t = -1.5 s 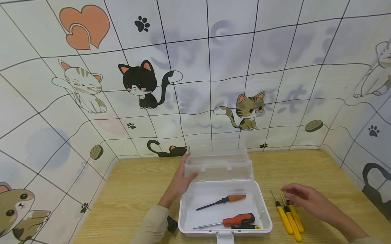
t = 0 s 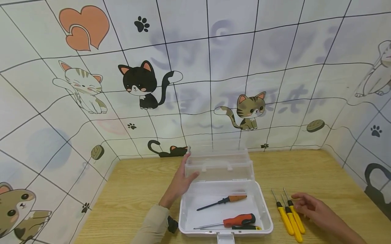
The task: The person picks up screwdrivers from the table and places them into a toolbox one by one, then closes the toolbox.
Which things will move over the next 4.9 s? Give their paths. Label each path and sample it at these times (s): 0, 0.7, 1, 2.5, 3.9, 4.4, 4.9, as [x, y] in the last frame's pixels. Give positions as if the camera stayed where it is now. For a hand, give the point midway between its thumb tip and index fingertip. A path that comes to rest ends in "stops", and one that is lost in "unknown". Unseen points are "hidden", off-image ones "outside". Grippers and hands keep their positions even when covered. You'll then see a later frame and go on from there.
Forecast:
yellow-handled screwdriver: [294, 212] [294, 212] [294, 211] [295, 209] [294, 190] [290, 182] [285, 176]
right hand: [296, 202] [295, 205] [294, 205] [295, 202] [294, 182] [291, 177] [285, 172]

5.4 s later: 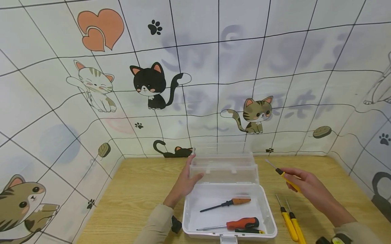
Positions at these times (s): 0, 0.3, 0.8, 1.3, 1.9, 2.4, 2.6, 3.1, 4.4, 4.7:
yellow-handled screwdriver: [285, 176] [279, 172] [270, 168] [263, 164] [255, 158] [248, 157] [244, 157] [238, 156] [230, 162] [230, 163]
right hand: [284, 173] [277, 168] [270, 164] [262, 161] [255, 156] [247, 156] [244, 155] [238, 155] [230, 161] [230, 162]

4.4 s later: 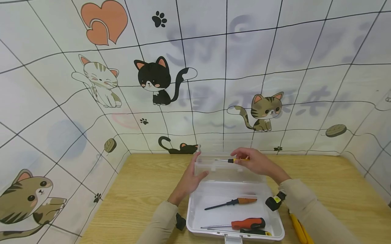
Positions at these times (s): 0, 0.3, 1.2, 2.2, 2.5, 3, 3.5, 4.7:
right hand: [236, 160] [236, 161] [236, 161] [236, 161] [235, 161] [236, 161] [238, 158] [264, 161]

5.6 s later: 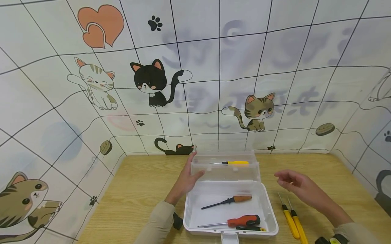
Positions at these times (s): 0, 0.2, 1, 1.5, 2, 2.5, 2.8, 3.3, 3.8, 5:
yellow-handled screwdriver: [297, 221] [297, 221] [297, 221] [297, 221] [297, 221] [296, 219] [297, 217] [299, 216] [299, 214] [300, 206]
right hand: [279, 178] [282, 182] [293, 198] [298, 207] [298, 213] [297, 212] [297, 211] [298, 209] [299, 208] [298, 201]

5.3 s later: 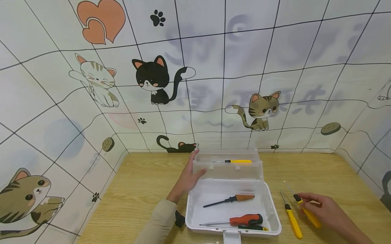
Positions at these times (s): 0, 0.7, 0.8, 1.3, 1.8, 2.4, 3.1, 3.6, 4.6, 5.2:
yellow-handled screwdriver: [304, 205] [303, 197] [303, 196] [299, 191] [294, 184] [287, 176] [280, 172] [275, 168] [266, 162] [261, 158]
right hand: [302, 199] [302, 192] [302, 192] [296, 186] [290, 180] [284, 173] [277, 169] [272, 165] [265, 159] [260, 156]

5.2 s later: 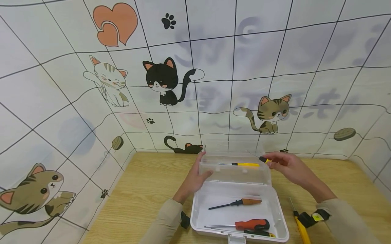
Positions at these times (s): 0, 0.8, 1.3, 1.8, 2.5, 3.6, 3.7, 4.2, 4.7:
yellow-handled screwdriver: [269, 162] [262, 158] [259, 157] [252, 156] [246, 157] [242, 160] stops
right hand: [268, 160] [261, 158] [257, 156] [251, 157] [245, 158] [241, 161] stops

